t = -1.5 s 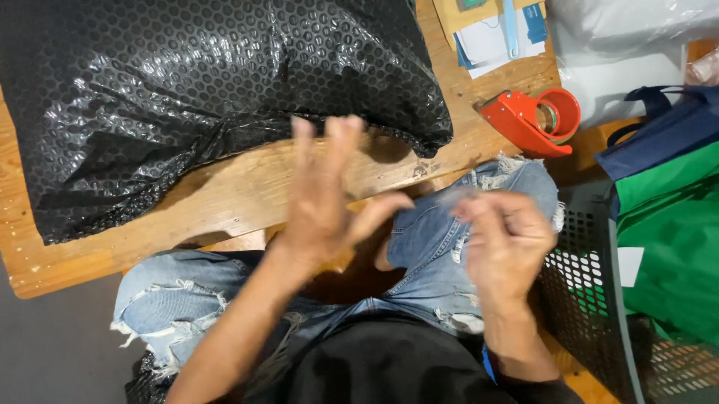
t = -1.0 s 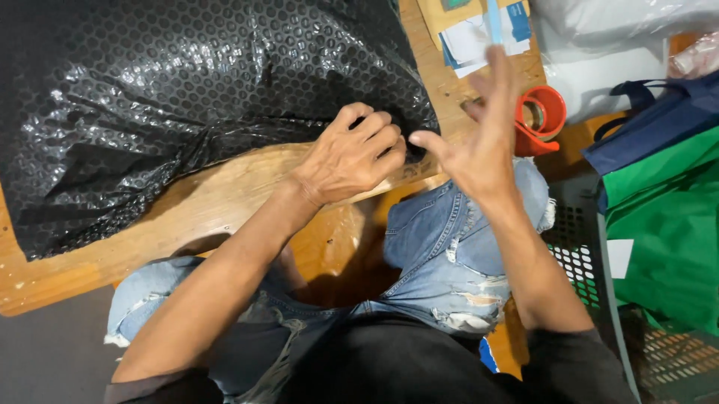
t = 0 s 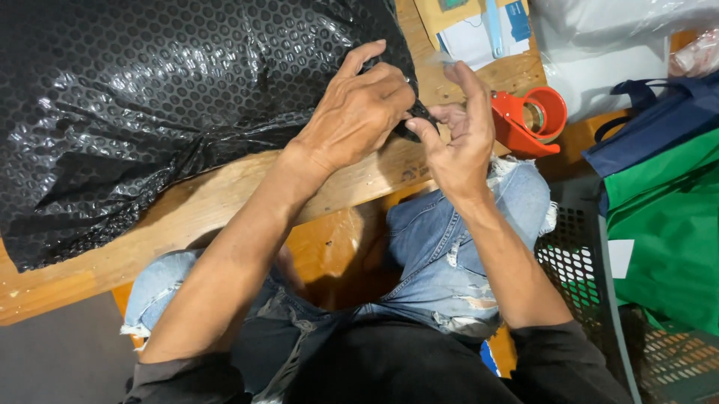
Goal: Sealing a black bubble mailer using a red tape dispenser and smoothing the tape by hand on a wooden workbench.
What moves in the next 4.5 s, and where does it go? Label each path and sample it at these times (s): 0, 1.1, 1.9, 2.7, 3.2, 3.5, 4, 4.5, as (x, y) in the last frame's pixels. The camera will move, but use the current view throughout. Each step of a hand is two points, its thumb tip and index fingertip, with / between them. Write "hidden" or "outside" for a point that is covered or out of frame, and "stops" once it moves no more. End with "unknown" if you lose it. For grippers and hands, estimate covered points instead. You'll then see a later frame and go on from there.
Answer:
strip of clear tape: (439, 62) (444, 66) (410, 108) (405, 102) stops
left hand: (403, 100)/(394, 111) (398, 91)/(388, 99) (392, 87)/(388, 94) (390, 104)/(384, 90) (392, 103)/(383, 90) (394, 99)/(385, 88) (396, 98)/(395, 74) (387, 87)/(387, 81)
right hand: (410, 115)/(459, 65) (422, 108)/(462, 68) (404, 119)/(415, 113) (404, 107)/(415, 105) (405, 111)/(459, 78) (411, 109)/(429, 123) (408, 111)/(411, 95) (410, 110)/(414, 92)

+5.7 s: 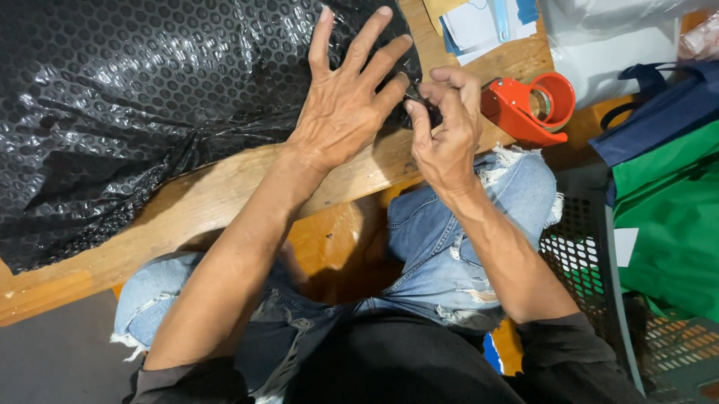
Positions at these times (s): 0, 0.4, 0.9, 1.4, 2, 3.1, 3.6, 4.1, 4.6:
red tape dispenser: (529, 110) (529, 110) (529, 110) (529, 110) (529, 110) (529, 110) (529, 110) (518, 100) (528, 110)
left hand: (397, 77)/(393, 82) (400, 79)/(390, 88) (391, 73)/(396, 68) (390, 74)/(389, 74) (395, 77)/(406, 76) (332, 74)/(317, 70) (309, 90)/(291, 70) (344, 67)/(348, 43) outside
right hand: (413, 98)/(422, 89) (413, 96)/(415, 98) (400, 97)/(412, 82) (405, 92)/(414, 81) (408, 92)/(407, 93) (404, 101)/(417, 73) (468, 86)/(489, 62) (497, 126)/(527, 112) (449, 17)/(430, 13)

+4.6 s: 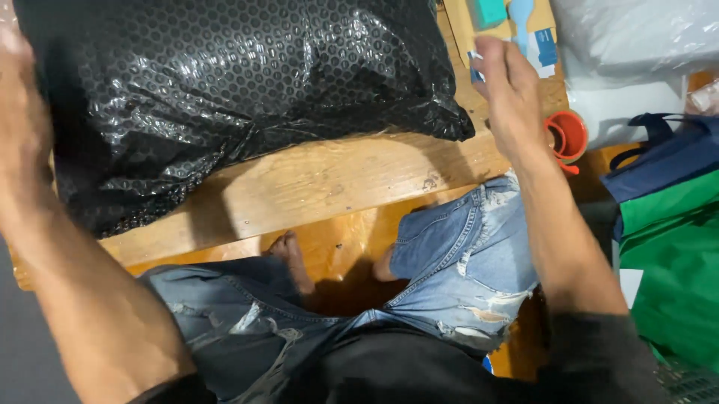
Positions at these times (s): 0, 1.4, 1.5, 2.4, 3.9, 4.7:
black bubble mailer: (242, 88) (312, 91) (316, 91) (303, 97) (316, 94) (302, 99)
left hand: (2, 15)/outside (180, 202)/(116, 160) (184, 200)/(122, 165) (205, 199)/(99, 144) (181, 209)/(147, 177) (153, 220)/(144, 230)
right hand: (492, 45)/(472, 42) (287, 201)/(268, 186) (263, 199)/(248, 186) (235, 206)/(230, 212) (209, 199)/(209, 197) (151, 175)/(128, 187)

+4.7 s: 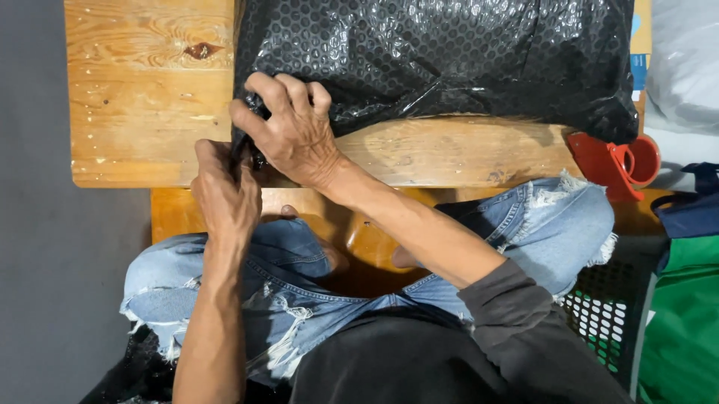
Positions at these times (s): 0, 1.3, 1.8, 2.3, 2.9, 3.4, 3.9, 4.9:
left hand: (241, 150)/(229, 158) (279, 158)/(247, 146) (317, 148)/(301, 140) (307, 146)/(300, 130) (298, 151)/(297, 146) (269, 144)/(246, 145) (263, 116)/(245, 123) (266, 115)/(243, 97)
right hand: (263, 102)/(239, 108) (318, 140)/(303, 139) (307, 115)/(308, 121) (307, 137)/(304, 136) (314, 125)/(305, 122) (290, 133)/(285, 135) (288, 144)/(292, 141) (323, 110)/(302, 45)

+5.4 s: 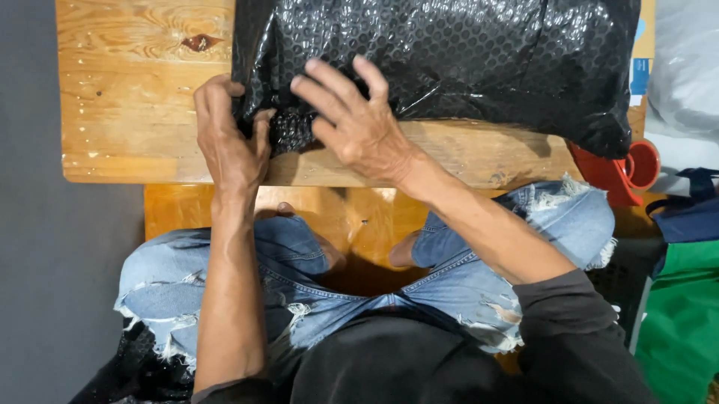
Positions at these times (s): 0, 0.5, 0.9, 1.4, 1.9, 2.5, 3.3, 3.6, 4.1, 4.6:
black bubble mailer: (431, 62) (428, 61) (429, 62) (440, 59) stops
left hand: (259, 112)/(240, 96) (250, 113)/(262, 103) (270, 107)/(264, 125) (284, 124)/(280, 137) (289, 115)/(281, 131) (286, 110)/(271, 119) (270, 135)/(252, 131) (265, 144)/(251, 144) (266, 156)/(251, 145) (256, 146)/(249, 156)
right hand: (320, 113)/(326, 129) (302, 102)/(328, 101) (295, 99)/(332, 98) (357, 112)/(390, 111) (370, 85)/(362, 83) (325, 154)/(324, 144) (312, 124)/(301, 109) (312, 125)/(304, 114) stops

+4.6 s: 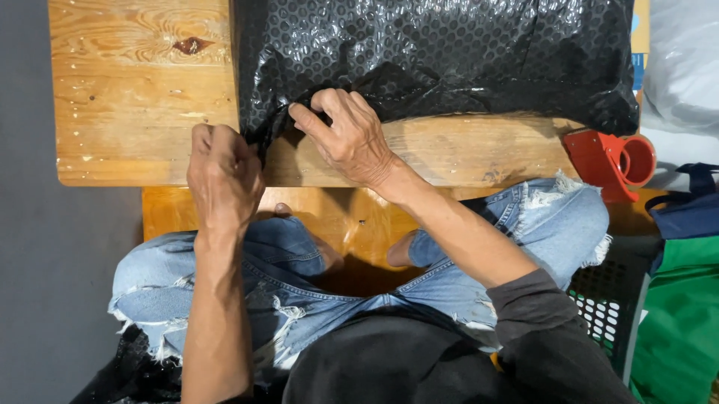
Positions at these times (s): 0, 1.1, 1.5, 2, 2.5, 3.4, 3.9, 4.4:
left hand: (247, 148)/(240, 158) (271, 120)/(271, 117) (321, 139)/(300, 118) (288, 119)/(293, 136) (301, 118)/(300, 130) (300, 97)/(290, 105) (288, 93)/(243, 90) (267, 134)/(270, 121)
right hand: (300, 122)/(295, 113) (328, 123)/(311, 107) (337, 114)/(342, 118) (338, 119)/(343, 122) (347, 120)/(344, 118) (330, 83)/(358, 44) stops

